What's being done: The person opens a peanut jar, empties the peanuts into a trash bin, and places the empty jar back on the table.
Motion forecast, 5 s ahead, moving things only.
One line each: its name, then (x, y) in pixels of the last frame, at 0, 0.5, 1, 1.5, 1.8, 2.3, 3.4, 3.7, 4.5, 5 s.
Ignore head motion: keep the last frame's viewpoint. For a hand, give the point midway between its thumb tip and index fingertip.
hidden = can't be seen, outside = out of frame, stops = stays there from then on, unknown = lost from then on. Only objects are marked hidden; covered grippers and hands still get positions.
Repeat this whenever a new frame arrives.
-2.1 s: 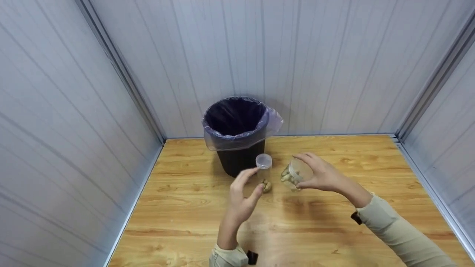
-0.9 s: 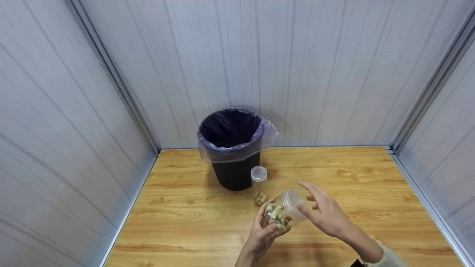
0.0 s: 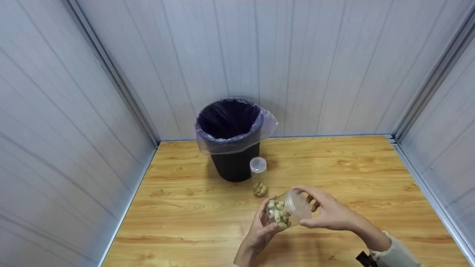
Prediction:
short wide clear plastic jar: (286, 211) (287, 213) (287, 214) (287, 218) (284, 216) (282, 217) (281, 218) stops
large translucent lid: (298, 205) (301, 209) (302, 211) (302, 216) (297, 213) (298, 216) (297, 217) (296, 220) (325, 189) (333, 180)
left hand: (275, 206) (277, 210) (276, 210) (276, 215) (273, 213) (272, 215) (271, 217) (270, 217) (269, 218) (266, 218)
right hand: (293, 201) (300, 189) (295, 198) (300, 212) (302, 194) (291, 209) (285, 205) (287, 214) (316, 186) (326, 176)

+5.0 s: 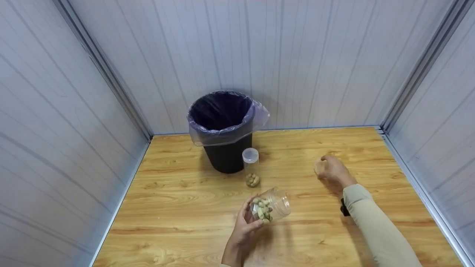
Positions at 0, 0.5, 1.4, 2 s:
short wide clear plastic jar: (269, 206) (269, 207) (245, 197) (212, 128)
left hand: (258, 206) (258, 207) (234, 200) (202, 137)
right hand: (317, 165) (313, 158) (240, 124) (240, 123)

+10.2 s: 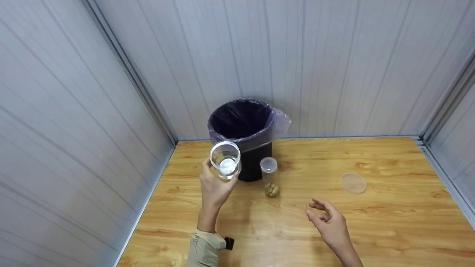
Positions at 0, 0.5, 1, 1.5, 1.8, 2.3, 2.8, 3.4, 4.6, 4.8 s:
short wide clear plastic jar: (226, 159) (234, 177) (239, 190) (240, 195) stops
tall narrow clear plastic jar: (270, 179) (270, 179) (270, 179) (270, 179) (270, 179) (270, 179) (271, 183) (282, 200) (286, 203) (287, 204)
small translucent lid: (269, 164) (269, 164) (269, 164) (269, 164) (269, 164) (269, 164) (269, 167) (298, 187) (310, 192) (311, 194)
left hand: (223, 163) (231, 179) (239, 190) (238, 196) (233, 212) (232, 229) (231, 229) (243, 210) (261, 206) (262, 207)
right hand: (307, 204) (305, 213) (307, 218) (304, 222) (289, 206) (260, 161) (264, 167) (287, 184) (302, 189) (303, 190)

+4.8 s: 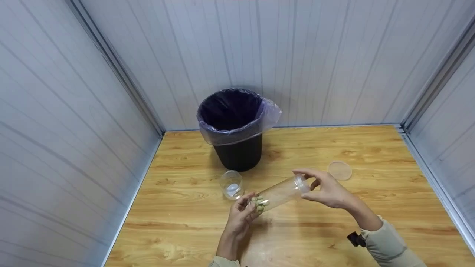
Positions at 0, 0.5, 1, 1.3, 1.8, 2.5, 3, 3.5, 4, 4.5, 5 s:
tall narrow clear plastic jar: (278, 194) (280, 197) (277, 197) (277, 198) (275, 201) (270, 201) (274, 204) (274, 205) (265, 206) (258, 209) (255, 202)
small translucent lid: (302, 184) (304, 187) (299, 189) (299, 188) (296, 190) (339, 192) (349, 192) stops
left hand: (253, 197) (254, 200) (252, 201) (252, 201) (251, 205) (245, 207) (247, 209) (247, 211) (239, 214) (233, 218) (229, 212)
right hand: (294, 180) (299, 174) (295, 179) (299, 172) (290, 184) (332, 187) (345, 187) (346, 181) (288, 137) (247, 123) (245, 126)

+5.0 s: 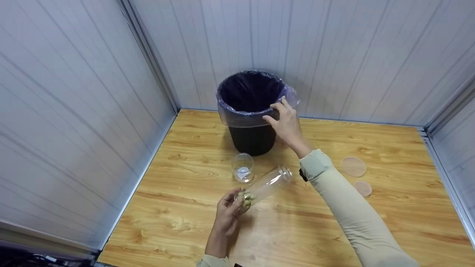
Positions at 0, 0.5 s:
tall narrow clear plastic jar: (265, 186) (246, 134)
left hand: (240, 192) (221, 156)

